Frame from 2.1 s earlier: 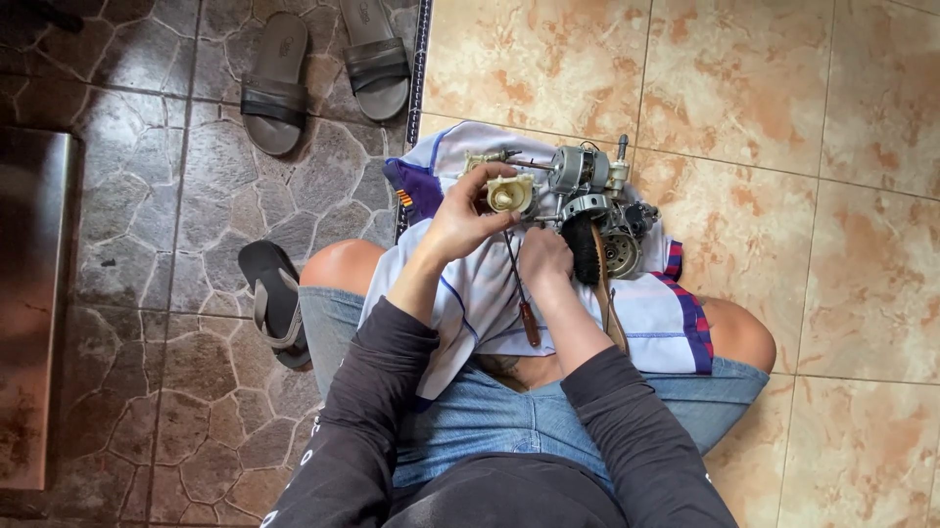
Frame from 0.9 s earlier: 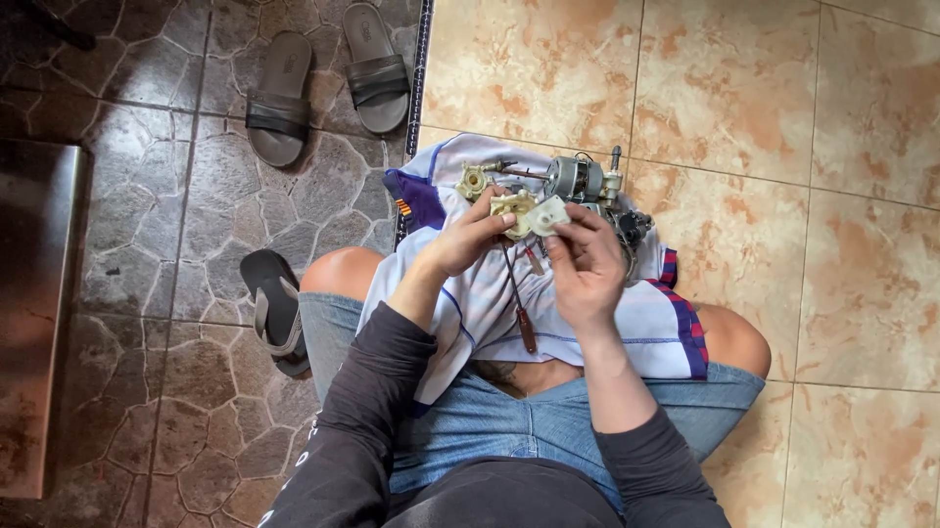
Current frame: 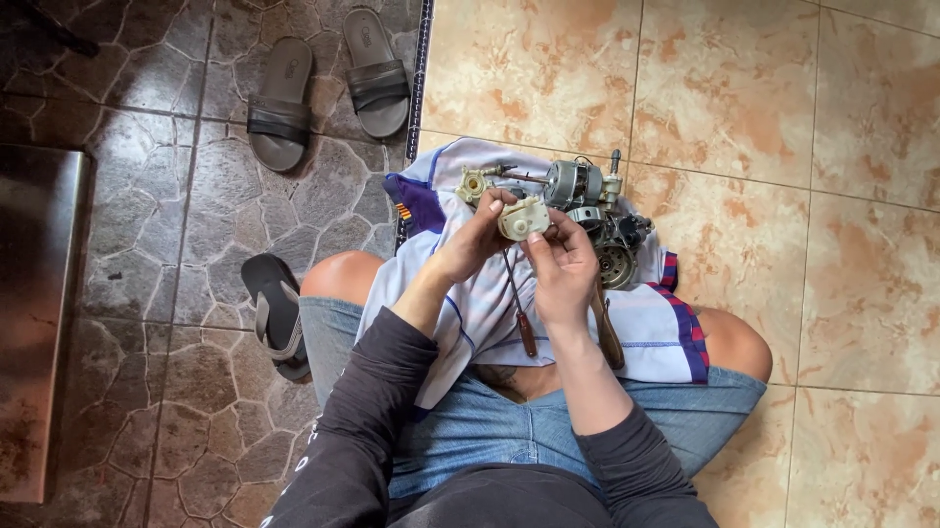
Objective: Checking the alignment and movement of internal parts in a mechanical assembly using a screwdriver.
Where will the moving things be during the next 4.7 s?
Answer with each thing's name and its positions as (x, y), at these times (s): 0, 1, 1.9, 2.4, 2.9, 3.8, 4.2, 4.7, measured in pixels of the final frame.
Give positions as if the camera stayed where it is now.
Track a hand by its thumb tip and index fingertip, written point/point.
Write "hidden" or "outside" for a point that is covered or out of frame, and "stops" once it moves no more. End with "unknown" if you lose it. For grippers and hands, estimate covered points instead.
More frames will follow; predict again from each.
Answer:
cream plastic gearbox housing: (519, 221) (516, 223) (466, 181) (470, 185) (471, 186) (480, 187) (482, 190) (499, 205)
white plastic gearbox cover: (526, 220) (519, 222) (466, 180) (470, 183) (471, 185) (480, 188) (482, 192) (499, 206)
round motor cover with black block: hidden hidden (513, 202) (520, 189) (514, 181) (523, 175) stops
left hand: (500, 198)/(516, 191) (504, 222)/(517, 210) (453, 176)/(459, 164) (455, 181)/(459, 168) (458, 182)/(462, 170) (468, 185)/(473, 172) (470, 186)/(475, 175) (485, 201)/(497, 187)
right hand: (531, 233)/(550, 210) (547, 228)/(548, 216) (549, 214)/(546, 205) (519, 199)/(538, 171) (509, 209)/(521, 164) (522, 291)/(511, 255) (533, 247)/(534, 239) (536, 241)/(535, 244)

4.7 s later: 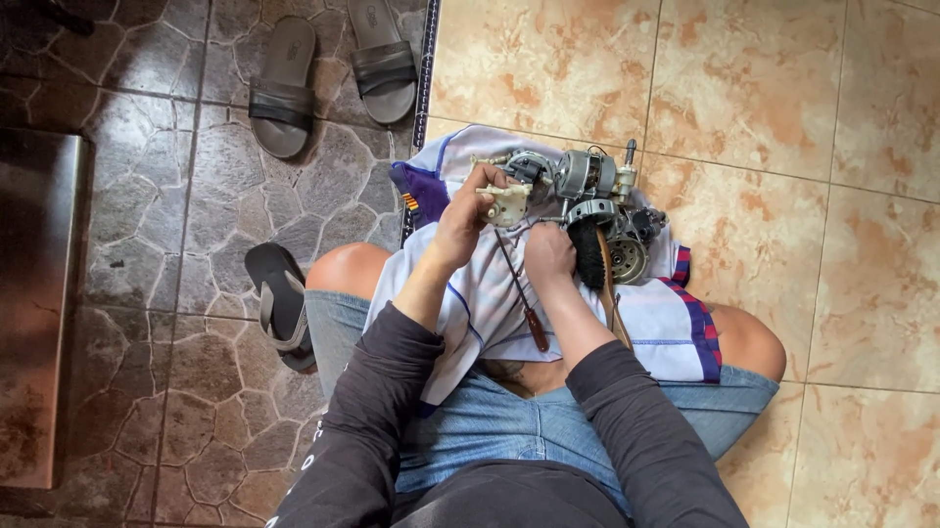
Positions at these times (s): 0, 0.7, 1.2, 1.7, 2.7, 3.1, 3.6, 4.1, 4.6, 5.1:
left hand: (490, 200)/(503, 185) (496, 197)/(506, 184) (489, 188)/(496, 174) (491, 186)/(498, 173) (501, 196)/(505, 187) (499, 193)/(502, 184) (499, 196)/(504, 183) (500, 197)/(507, 185) (501, 197)/(507, 185) (512, 213)/(509, 198)
right hand: (543, 237)/(541, 239) (539, 229)/(540, 227) (563, 228)/(559, 226) (542, 224)/(537, 230) stops

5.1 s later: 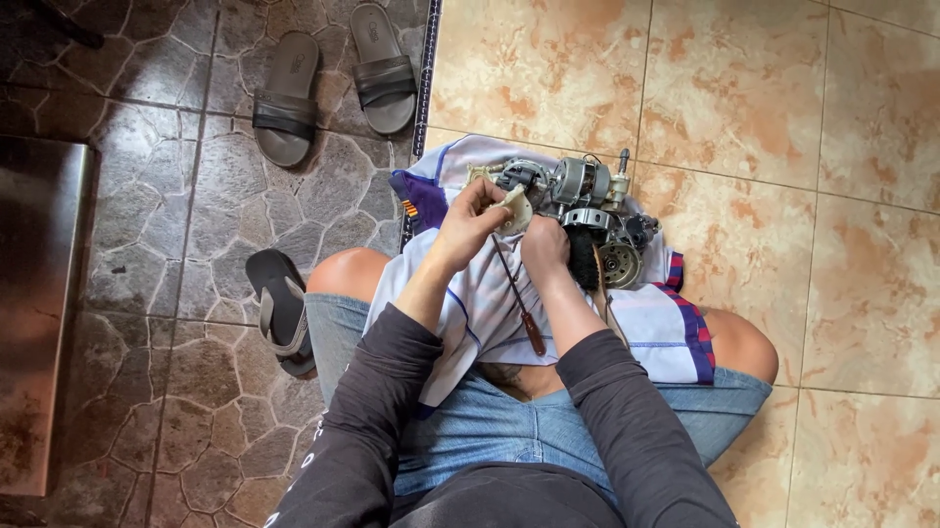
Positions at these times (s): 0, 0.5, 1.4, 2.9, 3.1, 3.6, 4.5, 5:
cream plastic gearbox housing: (513, 211) (506, 205) (503, 200) (492, 190) stops
long screwdriver with brown handle: (523, 309) (523, 309) (523, 309) (523, 307) (525, 308) (577, 288) (591, 286) (592, 282)
left hand: (509, 216)/(507, 202) (506, 205)/(501, 198) (506, 213)/(495, 198) (494, 194)/(480, 164) (493, 196)/(491, 161) (495, 203)/(496, 167) (502, 209)/(503, 169) (499, 213)/(501, 169)
right hand: (537, 230)/(529, 233) (541, 231)/(540, 219) (520, 225)/(519, 220) (528, 330)/(541, 312) (528, 325)/(538, 304) (586, 303)/(578, 283) (609, 301)/(601, 291) (607, 289)/(613, 289)

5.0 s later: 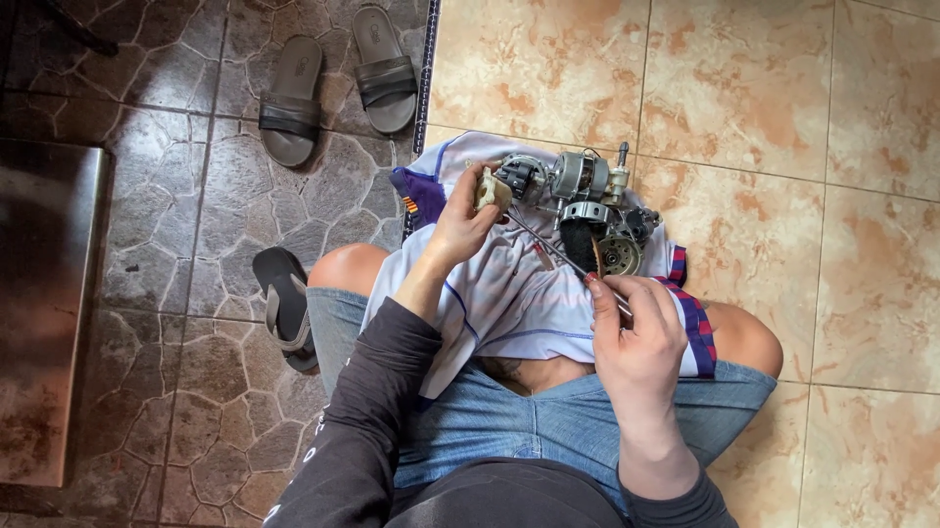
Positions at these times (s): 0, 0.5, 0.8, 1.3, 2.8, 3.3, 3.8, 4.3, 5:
long screwdriver with brown handle: (585, 274) (581, 274) (578, 270) (580, 273) (577, 277) (565, 274) stops
left hand: (496, 211)/(498, 167) (495, 211)/(497, 168) (492, 212)/(494, 170) (496, 207)/(498, 165) (482, 207)/(483, 162) (488, 211)/(486, 164) (482, 202)/(481, 158) (481, 205)/(483, 162) (491, 198)/(489, 157)
right hand: (599, 281)/(605, 280) (586, 293)/(606, 271) (589, 292)/(616, 270) (590, 289)/(605, 281) (580, 302)/(602, 270) (571, 306)/(593, 273) (571, 302)/(585, 286) (580, 297)/(603, 283) (583, 295)/(590, 280)

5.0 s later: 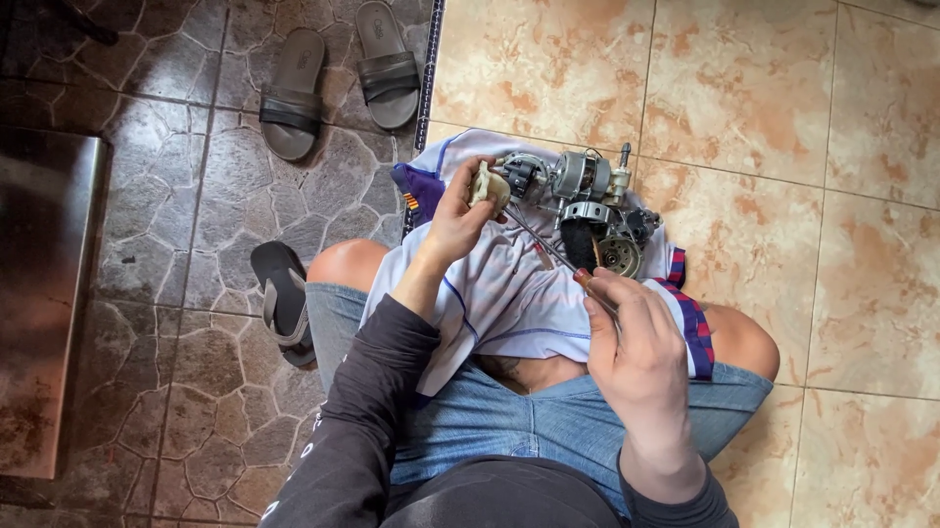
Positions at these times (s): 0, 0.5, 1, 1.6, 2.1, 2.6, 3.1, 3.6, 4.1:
long screwdriver with brown handle: (576, 271) (595, 249) (516, 294) stops
thin screwdriver with red handle: (538, 248) (538, 248) (538, 248) (530, 238) (607, 255) (596, 264) (585, 269) stops
left hand: (493, 197)/(491, 156) (484, 201)/(477, 157) (486, 200)/(488, 162) (488, 200)/(489, 163) (493, 204)/(494, 165) (494, 202)/(495, 164) (493, 206)/(495, 164) (499, 215)/(503, 170) (497, 214)/(497, 167)
right hand: (586, 295)/(593, 280) (637, 266)/(624, 252) (550, 259)/(548, 263) (542, 254)/(544, 256) (626, 285)/(604, 262) (605, 286)/(582, 269) (594, 294)/(577, 272) (580, 281)/(577, 265) (581, 278)/(587, 280)

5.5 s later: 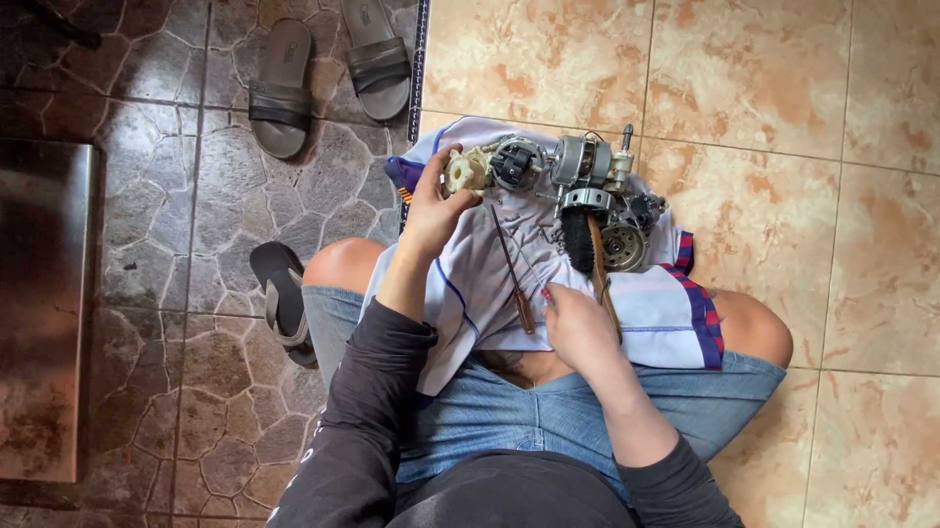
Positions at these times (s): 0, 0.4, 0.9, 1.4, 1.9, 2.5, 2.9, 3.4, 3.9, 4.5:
cream plastic gearbox housing: (466, 175) (473, 179) (481, 195) (495, 194) (495, 193) (505, 199) (527, 203) (450, 163) (455, 169) (464, 174)
thin screwdriver with red handle: (546, 293) (525, 297) stops
vented metal motor end cap: (586, 199) (586, 199) (579, 204) (602, 194) (619, 203) (591, 214) (588, 220) (583, 228) (577, 224) (593, 206)
wooden brush with black bristles: (592, 261) (592, 261) (592, 261) (592, 261) (591, 282) (582, 280) (581, 276) stops
left hand: (476, 196)/(459, 145) (476, 190)/(463, 151) (496, 203)/(485, 162) (504, 229)/(503, 155) (505, 224)/(489, 148) (516, 226)/(507, 174) (539, 258)/(501, 148) (457, 166)/(435, 157) (443, 157)/(439, 159) (453, 158)/(455, 160)
right hand: (545, 314)/(548, 289) (541, 301)/(550, 276) (594, 214)/(596, 188) (608, 208)/(616, 182) (616, 205)/(631, 194) (587, 209)/(600, 190) (540, 219)/(535, 210) (593, 212)/(596, 197) (588, 217)/(588, 199) (612, 205)/(618, 178)

